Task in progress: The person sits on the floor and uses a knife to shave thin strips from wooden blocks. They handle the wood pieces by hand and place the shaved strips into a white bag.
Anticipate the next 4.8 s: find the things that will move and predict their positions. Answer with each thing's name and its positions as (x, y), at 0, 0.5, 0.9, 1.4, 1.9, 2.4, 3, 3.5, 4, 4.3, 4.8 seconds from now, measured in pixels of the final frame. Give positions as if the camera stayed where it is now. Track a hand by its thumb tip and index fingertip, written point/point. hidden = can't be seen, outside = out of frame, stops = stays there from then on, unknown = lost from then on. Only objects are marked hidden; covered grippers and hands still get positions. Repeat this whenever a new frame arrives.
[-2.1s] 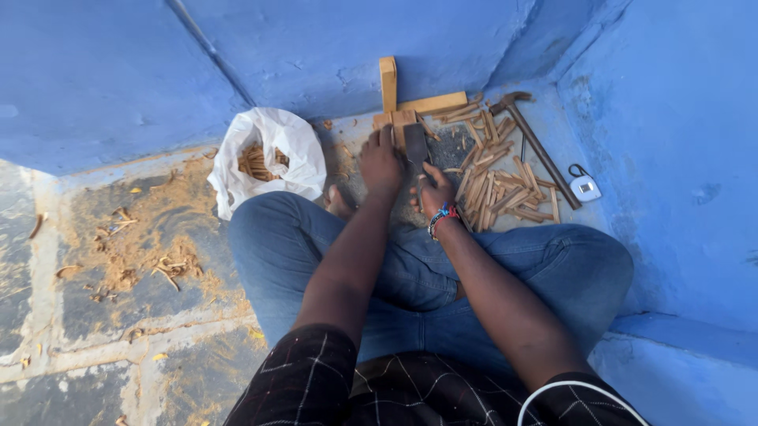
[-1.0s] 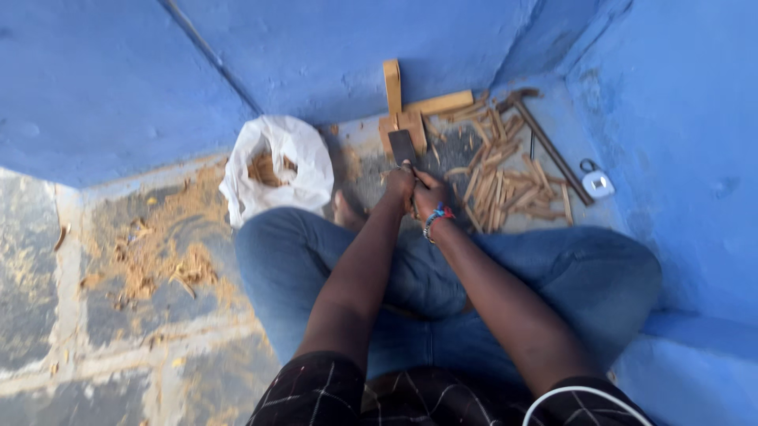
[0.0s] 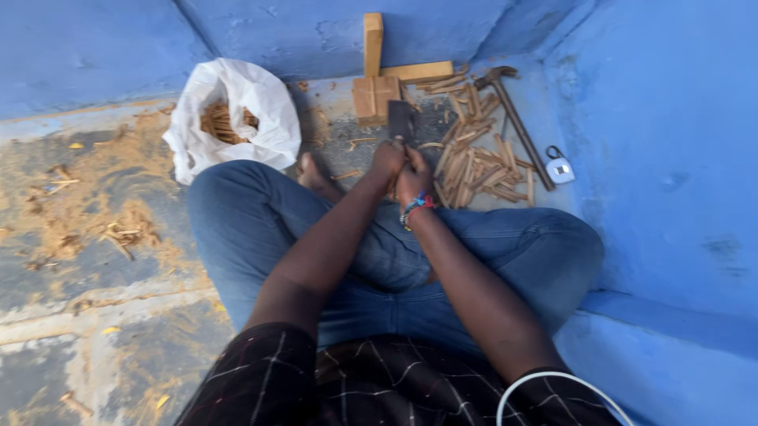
wide flat-bladed knife: (399, 129) (380, 132) (379, 117) (436, 105) (404, 120) (396, 121) (393, 120) (392, 119) (391, 125) (384, 128) (372, 125)
thin wooden stick: (373, 95) (373, 95) (373, 95) (373, 95) (365, 92) (363, 90) (359, 86) (364, 84) (365, 97) (368, 89) (368, 89)
left hand: (400, 133)/(402, 148) (382, 139)/(388, 154) (378, 119)/(384, 136) (372, 115)/(371, 119) (365, 116)/(370, 112) (363, 117)/(366, 111) (364, 116)/(365, 113) (365, 113)/(367, 110) (371, 125)/(363, 121) (382, 125)/(388, 144) (370, 125)/(381, 144)
right hand: (404, 153)/(402, 142) (390, 153)/(382, 148) (390, 146)/(382, 136) (421, 137)/(427, 125) (404, 145)/(406, 133) (398, 149)/(400, 136) (394, 149)/(397, 136) (394, 148)/(396, 134) (393, 151)/(395, 139) (389, 154)/(386, 143) (380, 152)/(374, 142)

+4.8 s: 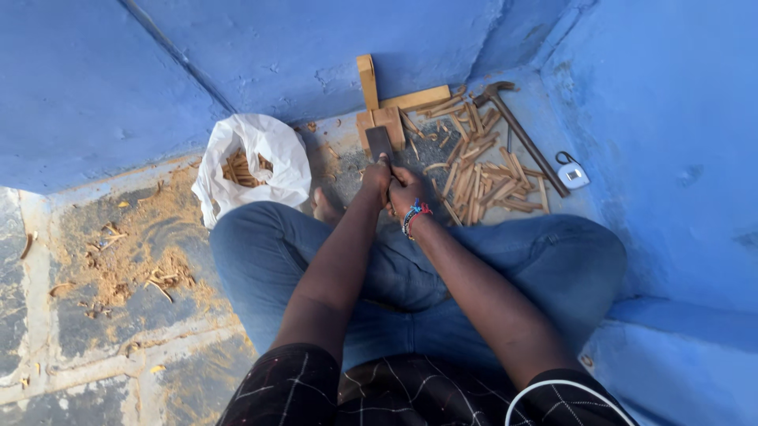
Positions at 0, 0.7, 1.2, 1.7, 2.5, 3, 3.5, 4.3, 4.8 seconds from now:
wide flat-bladed knife: (383, 153) (411, 120) (414, 136) (398, 139) (414, 139) (413, 138) (418, 135) (419, 141) (427, 131)
thin wooden stick: (372, 118) (372, 118) (380, 134) (386, 131) (371, 133) (254, 148) hidden hidden hidden
left hand: (381, 153)/(394, 170) (369, 138)/(367, 145) (371, 149)/(371, 139) (381, 139)/(386, 131) (361, 125)/(363, 102) (250, 152)/(253, 135) (233, 142)/(241, 134) (483, 190)/(488, 183) (501, 197)/(503, 191)
right hand: (390, 176)/(385, 169) (400, 156)/(407, 142) (410, 164)/(416, 152) (398, 169)/(401, 155) (409, 164)/(414, 152) (409, 166)/(415, 153) (416, 166)/(423, 151) (413, 174)/(423, 156) (420, 167)/(430, 151)

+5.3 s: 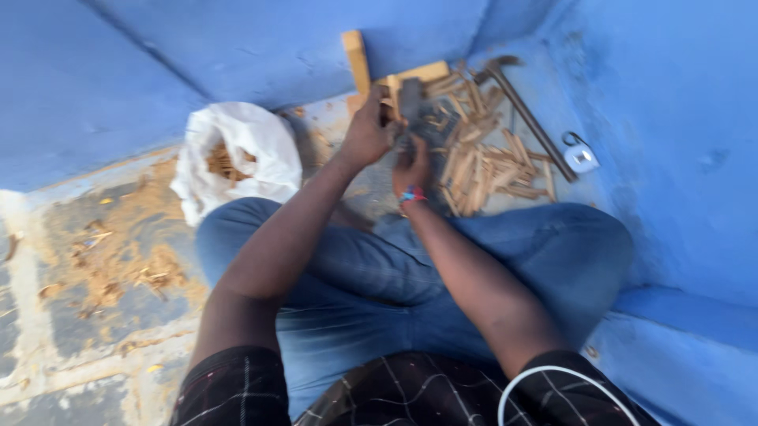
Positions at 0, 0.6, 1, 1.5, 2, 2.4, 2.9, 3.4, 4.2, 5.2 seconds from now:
wide flat-bladed knife: (409, 112) (426, 120) (416, 119) (411, 125) (400, 135) (394, 137) (395, 142) (383, 147) (384, 121) (387, 119)
thin wooden stick: (394, 97) (385, 105) (367, 108) (360, 111) (362, 112) (359, 112) (360, 103) (360, 103) (360, 103) hidden
left hand: (398, 123)/(393, 103) (379, 122)/(381, 112) (365, 121)/(358, 118) (356, 138)/(363, 132) (359, 137)/(362, 135) (363, 136)/(364, 134) (389, 144)/(393, 160) (386, 153)/(396, 170) (386, 128)/(391, 145) (387, 128)/(381, 139)
right hand: (404, 148)/(412, 134) (415, 154)/(427, 140) (409, 152)/(419, 138) (405, 157)/(414, 144) (397, 169)/(405, 154) (392, 170)/(399, 155) (395, 174)/(398, 156) (390, 178)/(387, 164) (388, 155)/(380, 147) (392, 145)/(393, 128)

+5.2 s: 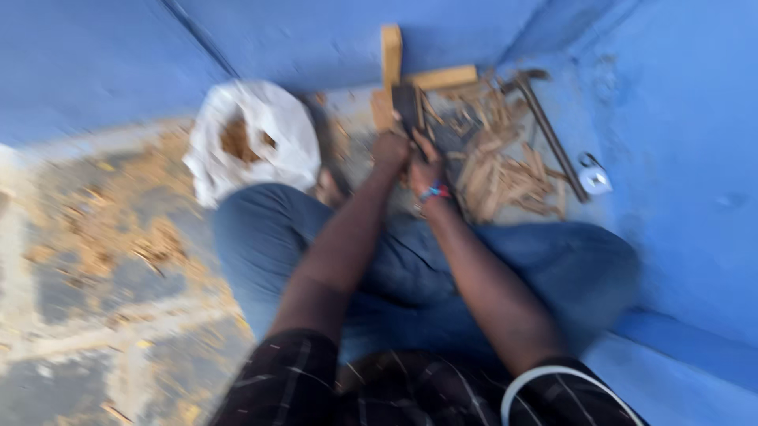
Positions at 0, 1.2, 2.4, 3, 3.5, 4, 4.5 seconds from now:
wide flat-bladed knife: (406, 114) (416, 124) (411, 136) (402, 141) (402, 124) (400, 122) (397, 106)
left hand: (404, 123)/(396, 134) (387, 126)/(389, 120) (404, 136)/(408, 153) (401, 140)/(406, 154) (406, 129)/(405, 146) (401, 122)/(405, 138) (386, 108)/(398, 129)
right hand: (412, 141)/(414, 124) (414, 155)/(421, 137) (412, 166)/(414, 150) (408, 163)/(403, 155) (410, 154)/(406, 144) (406, 145)/(403, 135) (401, 133)/(401, 119)

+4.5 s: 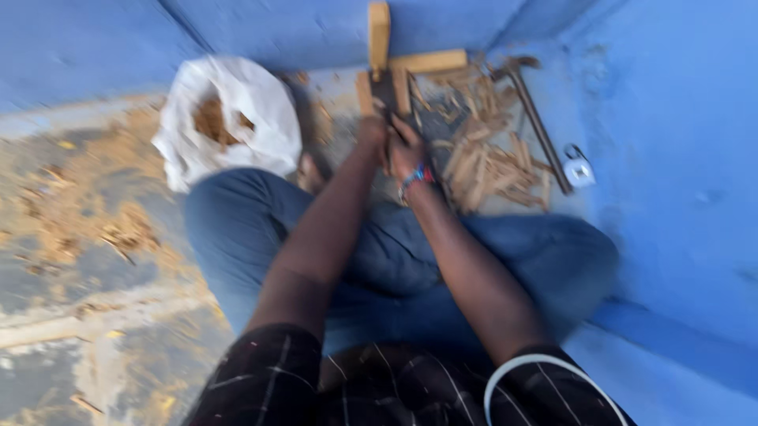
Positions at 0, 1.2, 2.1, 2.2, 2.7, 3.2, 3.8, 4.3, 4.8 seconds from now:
wide flat-bladed knife: (385, 101) (416, 126) (400, 135) (396, 136) (394, 118) (393, 110) (428, 95) (415, 119) (406, 121)
thin wooden stick: hidden (384, 101) (385, 88) (385, 88) (385, 88) (382, 87) (378, 86) (377, 94) (381, 93)
left hand: (374, 102)/(387, 124) (380, 128)/(384, 120) (398, 139)/(410, 157) (396, 140)/(407, 157) (408, 132)/(404, 145) (394, 108)/(399, 126) (380, 118)/(382, 109) (375, 123)/(379, 114) (380, 123)/(382, 116)
right hand: (390, 128)/(390, 114) (414, 156)/(419, 140) (406, 165)/(403, 151) (406, 165)/(401, 152) (404, 152)/(395, 148) (401, 128)/(396, 117) (427, 128)/(432, 113) (416, 149)/(419, 133) (408, 150)/(411, 135)

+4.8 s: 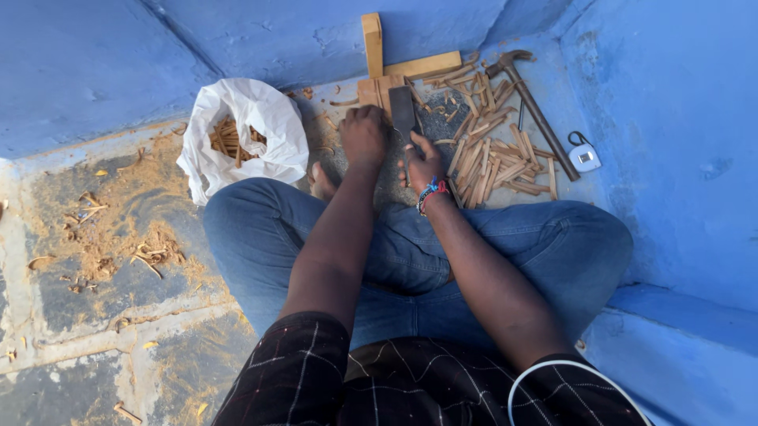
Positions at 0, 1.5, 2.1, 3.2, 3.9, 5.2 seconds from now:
wide flat-bladed knife: (404, 120) (394, 122) (435, 88) (424, 115) (417, 119) (395, 145)
left hand: (379, 122)/(381, 116) (393, 119)/(401, 130) (375, 117)/(372, 108) (377, 118)/(375, 107) (387, 118)/(392, 105) (409, 191)/(397, 161)
right hand: (407, 148)/(410, 134) (401, 141)/(396, 132) (427, 128)/(433, 111) (421, 139)/(427, 127) (416, 145)/(420, 130) (400, 163)/(393, 157)

